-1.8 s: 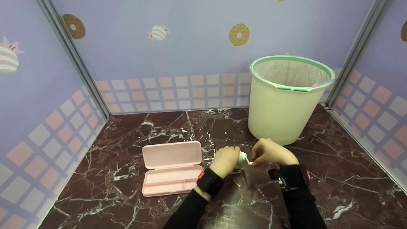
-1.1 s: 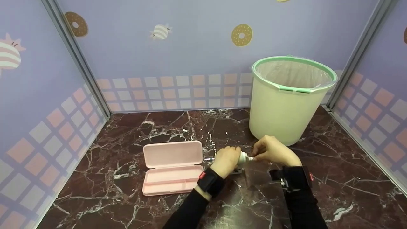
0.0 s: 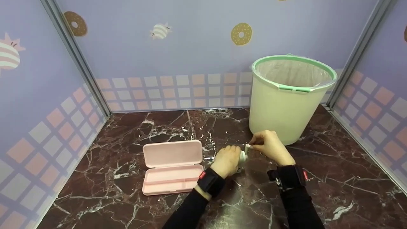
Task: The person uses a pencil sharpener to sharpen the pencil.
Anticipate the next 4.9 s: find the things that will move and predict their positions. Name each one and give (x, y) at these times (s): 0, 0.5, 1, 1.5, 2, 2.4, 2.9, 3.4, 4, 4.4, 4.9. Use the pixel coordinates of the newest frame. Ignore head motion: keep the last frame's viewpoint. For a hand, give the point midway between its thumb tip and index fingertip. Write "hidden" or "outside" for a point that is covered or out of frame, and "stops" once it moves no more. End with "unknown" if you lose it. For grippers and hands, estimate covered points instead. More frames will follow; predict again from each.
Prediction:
right hand: (247, 144) (247, 143) (247, 157) (252, 167) (253, 162) (250, 149) (246, 142) (245, 147) (251, 166) (253, 166) (253, 163)

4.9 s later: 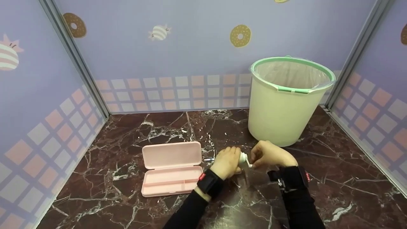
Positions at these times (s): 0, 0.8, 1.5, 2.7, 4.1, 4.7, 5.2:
right hand: (252, 164) (248, 147) (246, 155) (253, 168) (248, 149) (244, 146) (246, 155)

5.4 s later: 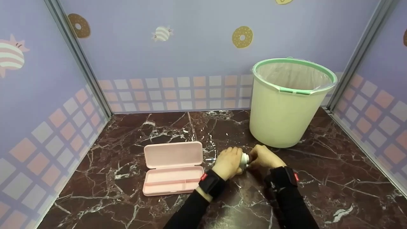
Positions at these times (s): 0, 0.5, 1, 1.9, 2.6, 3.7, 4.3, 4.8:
right hand: (249, 163) (251, 168) (253, 167) (250, 152) (245, 144) (251, 169) stops

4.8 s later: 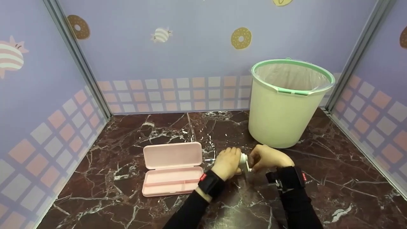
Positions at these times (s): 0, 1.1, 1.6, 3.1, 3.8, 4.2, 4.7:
right hand: (252, 168) (249, 157) (248, 150) (253, 168) (249, 148) (246, 144) (246, 155)

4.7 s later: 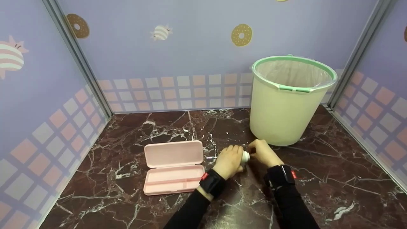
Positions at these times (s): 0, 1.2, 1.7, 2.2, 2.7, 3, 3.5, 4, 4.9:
right hand: (247, 153) (253, 162) (249, 146) (246, 141) (246, 147) (248, 154) (251, 165) (253, 166) (248, 144)

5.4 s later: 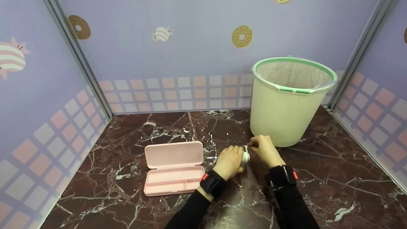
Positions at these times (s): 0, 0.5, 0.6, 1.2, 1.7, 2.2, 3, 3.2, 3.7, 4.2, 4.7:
pencil: (212, 158) (212, 158) (212, 158) (212, 158) (220, 158) (221, 157) (220, 158) (220, 158) (218, 159) stops
left hand: (239, 158) (239, 158) (239, 158) (236, 156) (220, 156) (220, 156) (218, 156) (218, 157) (216, 157) (214, 158) (212, 159)
right hand: (247, 145) (248, 157) (248, 159) (248, 161) (242, 154) (228, 155) stops

